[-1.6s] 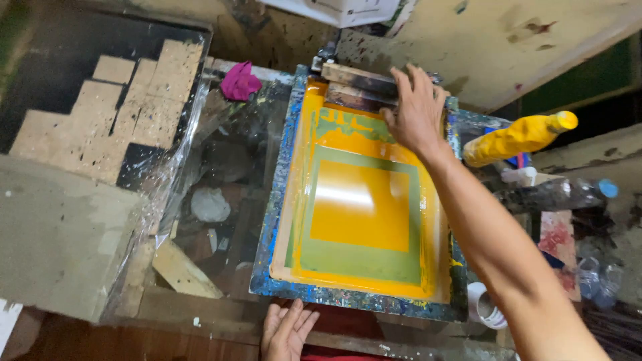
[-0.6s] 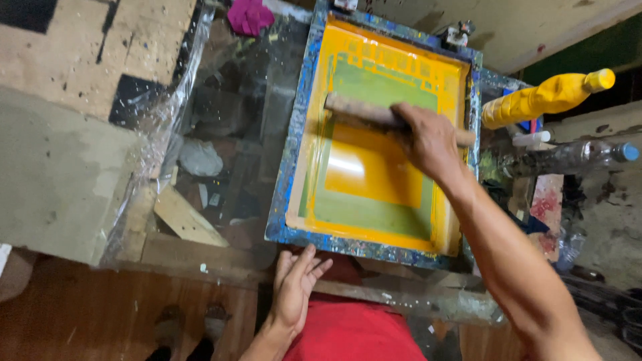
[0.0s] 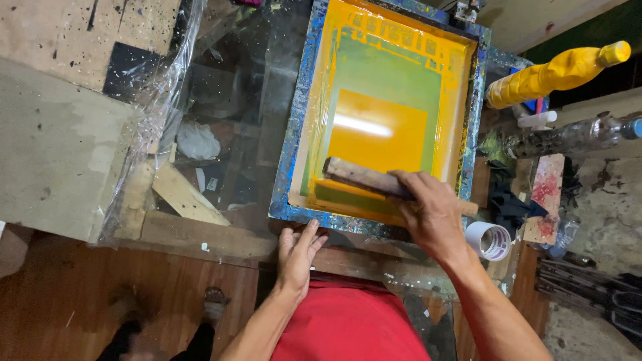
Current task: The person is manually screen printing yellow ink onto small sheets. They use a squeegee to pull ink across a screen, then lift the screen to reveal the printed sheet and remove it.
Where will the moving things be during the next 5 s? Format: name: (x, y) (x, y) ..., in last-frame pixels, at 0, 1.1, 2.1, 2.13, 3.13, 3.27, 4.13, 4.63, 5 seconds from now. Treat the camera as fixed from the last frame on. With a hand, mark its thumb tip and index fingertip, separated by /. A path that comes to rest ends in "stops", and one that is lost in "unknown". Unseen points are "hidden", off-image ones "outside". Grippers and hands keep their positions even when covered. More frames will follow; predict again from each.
wooden squeegee: (399, 189) (394, 118) (395, 83) (396, 78) (641, 29) outside outside outside (621, 51)
blue-framed printing screen: (383, 115) (378, 115) (380, 114) (379, 117) (473, 55) (473, 41) (472, 43) (472, 44) (461, 61)
clear plastic sheet with yellow print: hidden hidden hidden hidden (377, 155) (378, 147) (381, 146) (353, 142) (215, 143)
left hand: (313, 223)/(306, 230) (316, 221)/(309, 225) (319, 221)/(310, 216) (319, 221)/(310, 216) (336, 203)/(309, 177) (334, 210)/(306, 185) (335, 189)/(334, 187) (292, 178)/(291, 176) (130, 200)/(123, 199)
right hand: (392, 199)/(393, 176) (388, 140)/(391, 98) (384, 102)/(385, 65) (385, 96)/(386, 59) (628, 54)/(631, 48) outside unknown

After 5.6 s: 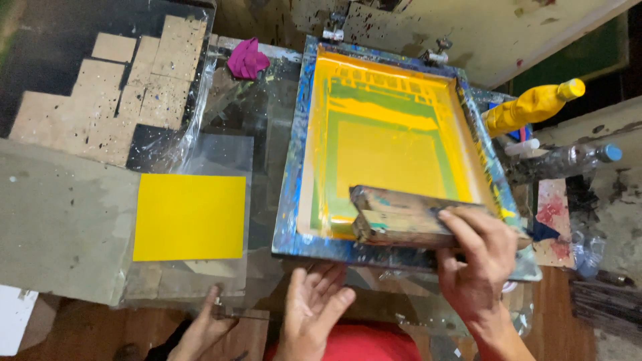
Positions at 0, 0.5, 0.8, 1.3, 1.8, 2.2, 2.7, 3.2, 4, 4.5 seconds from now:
wooden squeegee: (433, 221) (397, 85) (382, 73) (379, 73) (387, 187) (409, 89) (410, 83) (403, 214) (394, 242) (385, 120)
blue-framed printing screen: (393, 155) (381, 165) (384, 169) (383, 163) (381, 161) (381, 161) (379, 160) (377, 160) (374, 164) (374, 163)
left hand: (347, 296)/(321, 277) (332, 286)/(321, 275) (334, 289)/(318, 280) (331, 287)/(318, 283) (330, 287)/(312, 291) (327, 284)/(319, 274) (324, 290)/(305, 294) (326, 284)/(308, 292) (328, 284)/(310, 289) (324, 279)/(305, 289)
right hand: (451, 229)/(448, 212) (398, 95)/(392, 74) (382, 86)/(374, 61) (373, 85)/(370, 63) (384, 186)/(377, 179) (414, 101)/(405, 80) (408, 96)/(407, 73) (407, 218)/(397, 203) (396, 252)/(383, 222) (380, 132)/(377, 107)

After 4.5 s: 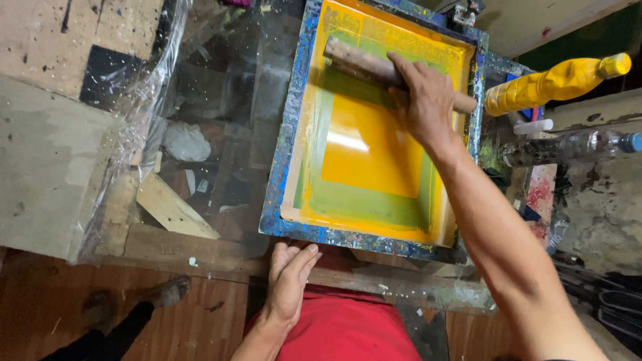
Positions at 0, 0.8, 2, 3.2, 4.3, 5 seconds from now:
wooden squeegee: (399, 75) (376, 189) (422, 154) outside (581, 79) (435, 138)
blue-framed printing screen: (379, 125) (376, 124) (385, 116) (474, 63) (460, 92) (394, 119)
clear plastic sheet with yellow print: hidden hidden hidden (372, 162) (162, 149) (145, 162)
left hand: (311, 247)/(290, 256) (304, 233)/(297, 236) (315, 248)/(307, 242) (329, 206)/(323, 199) (70, 229)/(60, 229) (319, 253)/(298, 255)
right hand: (391, 90)/(393, 57) (372, 203)/(367, 168) (432, 159)/(432, 141) outside (617, 122)/(635, 114) (435, 147)/(437, 128)

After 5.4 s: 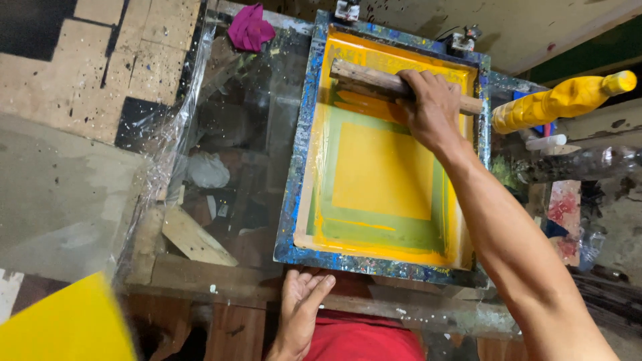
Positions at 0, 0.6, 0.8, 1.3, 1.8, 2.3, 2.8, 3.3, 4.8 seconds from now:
wooden squeegee: (405, 88) (396, 228) (400, 253) (401, 128) (395, 206) (389, 210) (395, 124) (407, 179) hidden
left hand: (329, 277)/(307, 282) (329, 273)/(309, 278) (330, 275)/(313, 274) (326, 271)/(314, 271) (317, 259)/(311, 259) (317, 258)/(310, 260) (319, 261)/(310, 253) (322, 267)/(314, 266) (335, 231)/(336, 227)
right hand: (400, 102)/(398, 82) (403, 245)/(389, 220) (406, 261)/(392, 237) (393, 139)/(394, 119) (399, 219)/(386, 187) (384, 223)/(378, 192) (389, 150)/(386, 109) (416, 183)/(418, 172) unknown

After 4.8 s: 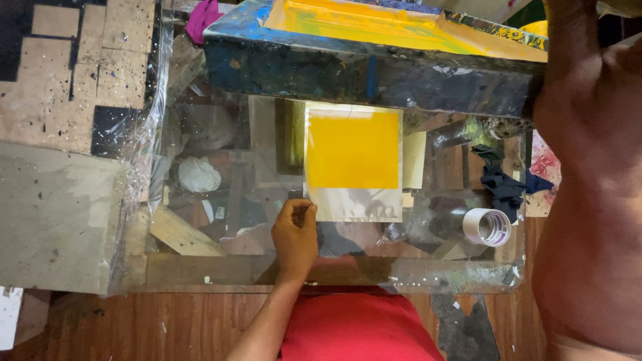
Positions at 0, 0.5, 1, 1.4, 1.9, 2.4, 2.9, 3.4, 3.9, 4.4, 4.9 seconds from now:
wooden squeegee: hidden hidden (589, 16) (471, 5) (411, 180) (371, 49) (370, 147) (375, 220) (364, 82) (364, 179) (361, 172)
blue-framed printing screen: hidden hidden (394, 60) (396, 67) (361, 114) (358, 123) stops
clear plastic sheet with yellow print: (353, 156) (354, 157) (268, 163) (152, 199) (138, 206) (138, 206) hidden hidden hidden hidden hidden
left hand: (312, 207)/(313, 204) (330, 213)/(320, 204) (205, 225)/(193, 215) (85, 272)/(63, 270) (323, 258)/(305, 246) (315, 250)/(304, 247) (316, 248)/(299, 254) (316, 250)/(303, 234) (310, 244)/(302, 250) (303, 238)/(298, 237) (303, 238)/(299, 239)

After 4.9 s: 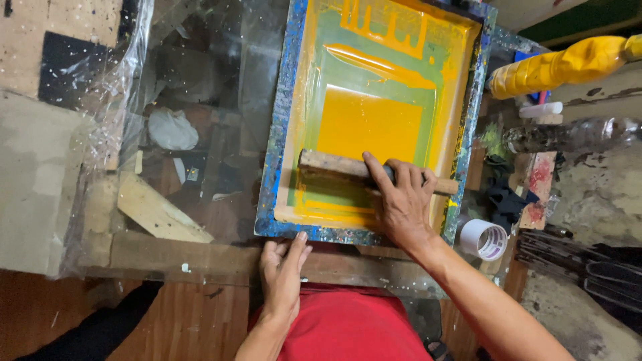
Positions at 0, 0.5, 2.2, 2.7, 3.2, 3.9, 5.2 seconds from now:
wooden squeegee: (377, 173) (394, 61) hidden hidden hidden (636, 92) (405, 103)
blue-framed printing screen: (376, 115) (379, 111) hidden hidden hidden (481, 107) (384, 118)
clear plastic sheet with yellow print: hidden hidden (368, 149) (369, 151) (374, 153) (194, 173) hidden
left hand: (301, 236)/(295, 235) (302, 235)/(291, 224) (333, 226)/(303, 195) (323, 207)/(313, 200) (337, 212)/(338, 208) (114, 256)/(101, 255) (323, 257)/(292, 259)
right hand: (376, 189)/(370, 154) (385, 89)/(387, 40) unknown

